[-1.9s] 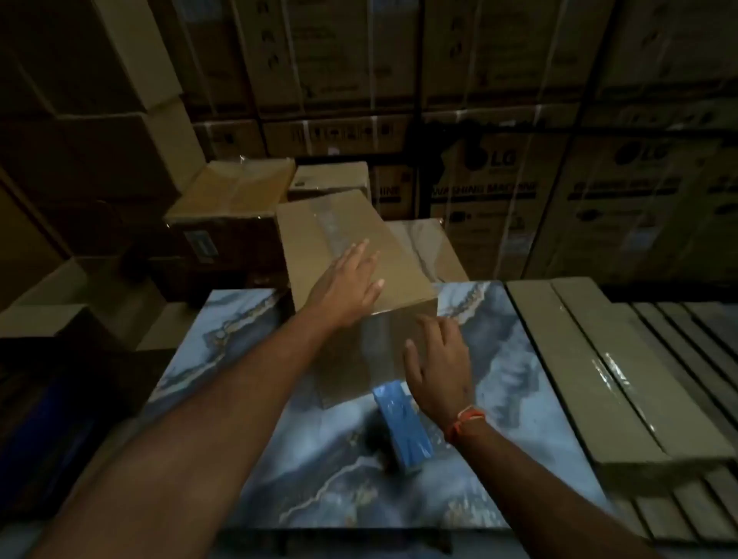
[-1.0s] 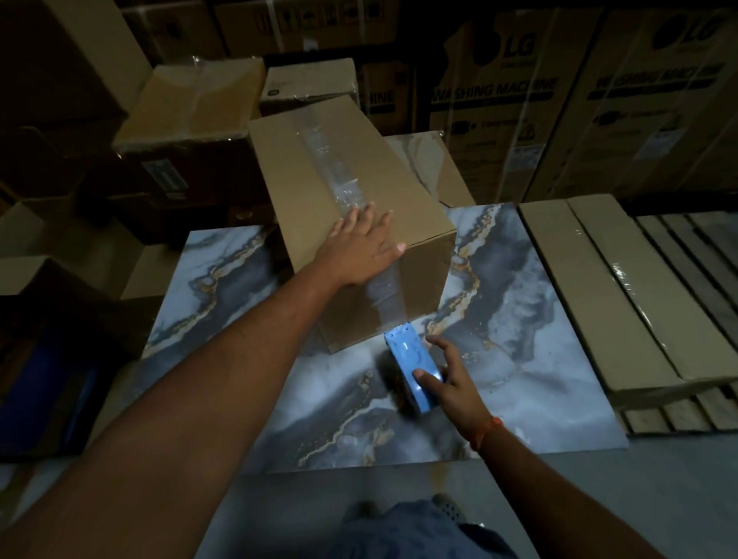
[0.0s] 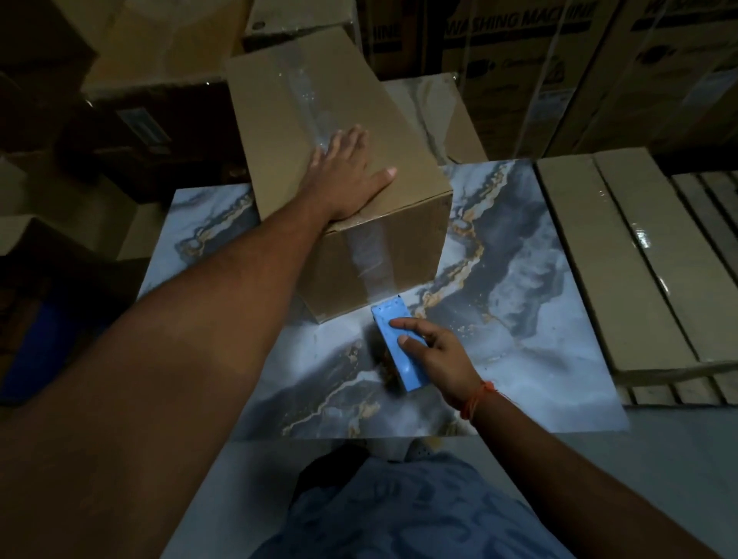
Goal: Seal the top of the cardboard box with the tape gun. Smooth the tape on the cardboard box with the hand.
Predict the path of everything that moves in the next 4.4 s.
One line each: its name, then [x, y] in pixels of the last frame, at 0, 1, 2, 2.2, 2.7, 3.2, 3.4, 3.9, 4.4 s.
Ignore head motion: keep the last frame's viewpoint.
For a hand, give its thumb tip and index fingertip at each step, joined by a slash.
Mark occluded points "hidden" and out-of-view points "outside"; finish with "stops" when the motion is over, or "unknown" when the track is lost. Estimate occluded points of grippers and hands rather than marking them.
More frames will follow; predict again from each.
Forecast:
blue tape gun: [400, 343] [393, 337] [494, 324] [498, 324] [493, 335] stops
left hand: [390, 168]/[363, 130] [391, 169]/[363, 131] [392, 167]/[365, 129] [391, 167]/[365, 128] [391, 168]/[366, 131] [390, 173]/[367, 133] [373, 167]/[365, 128] [328, 112]/[312, 87] [347, 167]/[338, 126]
right hand: [400, 338]/[392, 325] [390, 324]/[383, 310] [480, 354]/[466, 326] [477, 353]/[472, 317] [368, 320]/[408, 282] [342, 274]/[381, 278] [347, 285]/[382, 283] [297, 226]/[328, 201] [336, 234]/[351, 201]

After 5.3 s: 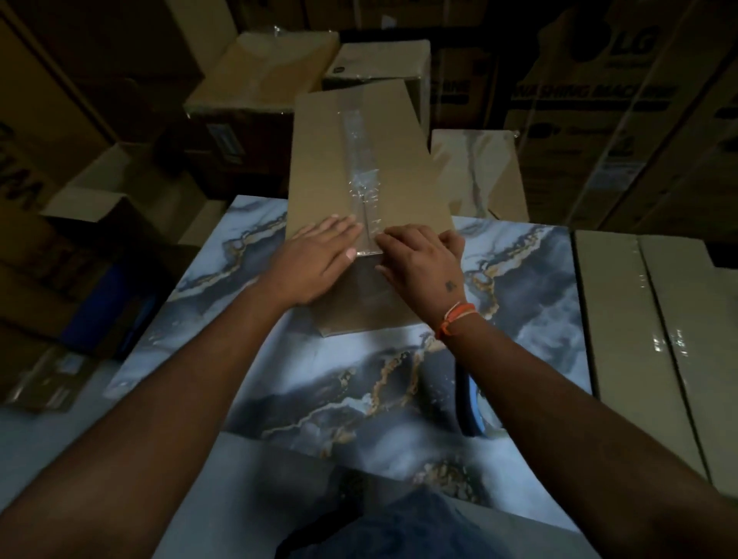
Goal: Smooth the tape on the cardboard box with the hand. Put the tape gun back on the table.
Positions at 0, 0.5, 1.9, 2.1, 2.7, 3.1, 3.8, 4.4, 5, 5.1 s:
blue tape gun: [475, 406] [475, 406] [479, 388] [472, 379] [441, 357] [443, 377] [434, 385] [434, 393] [460, 399] [467, 395]
left hand: [354, 251]/[359, 221] [359, 279]/[369, 218] [451, 402]/[456, 379] [453, 402]/[458, 376] [439, 371]/[448, 355] [439, 390]/[450, 374] [427, 410]/[446, 400] [418, 429]/[441, 423] [454, 438]/[472, 423] [465, 431]/[475, 414]
right hand: [382, 265]/[383, 242] [389, 346]/[380, 289] [471, 437]/[481, 427] [462, 429]/[473, 411] [444, 418]/[446, 389] [462, 353]/[449, 363] [467, 371]/[468, 375] [495, 371]/[493, 379] [548, 361]/[543, 371] [543, 360]/[538, 365]

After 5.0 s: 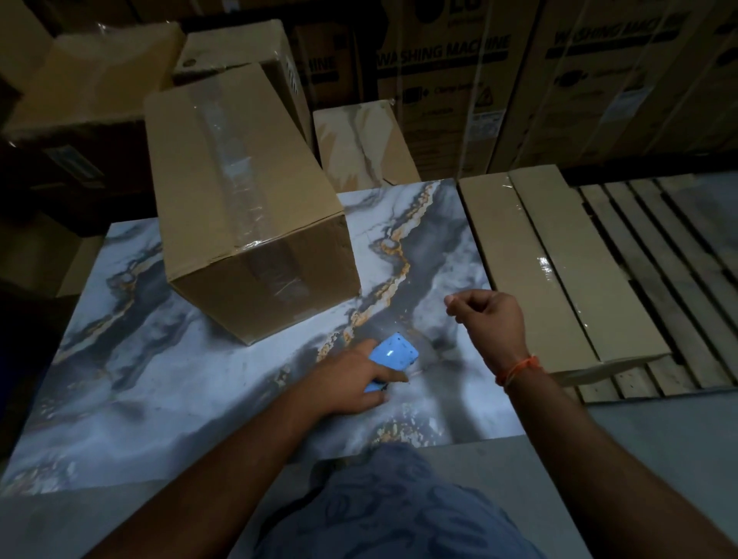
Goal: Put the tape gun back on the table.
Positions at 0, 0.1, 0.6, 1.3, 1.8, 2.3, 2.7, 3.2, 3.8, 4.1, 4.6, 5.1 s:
blue tape gun: [390, 360] [395, 353] [381, 361] [380, 361] [379, 361] [381, 362] [382, 364] [381, 364] [380, 366] [382, 367] [379, 368] [375, 365]
left hand: [390, 396]/[404, 377] [398, 386]/[405, 368] [385, 344]/[387, 329] [391, 325]/[397, 326] [393, 327]/[397, 328] [396, 337]/[389, 335] [396, 346]/[391, 336] [386, 347]/[386, 334] [378, 345]/[385, 333] [381, 344]/[391, 346] [389, 343]/[385, 346] [365, 337]/[371, 339]
right hand: [450, 299]/[448, 309] [446, 300]/[444, 306] [408, 351]/[405, 344] [406, 350]/[423, 321] [409, 347]/[405, 348] [405, 352]/[398, 358] [405, 352]/[396, 362] [408, 357]/[399, 370] [398, 353]/[409, 371] [405, 357]/[409, 366] [402, 360]/[401, 358] [406, 350]/[401, 354]

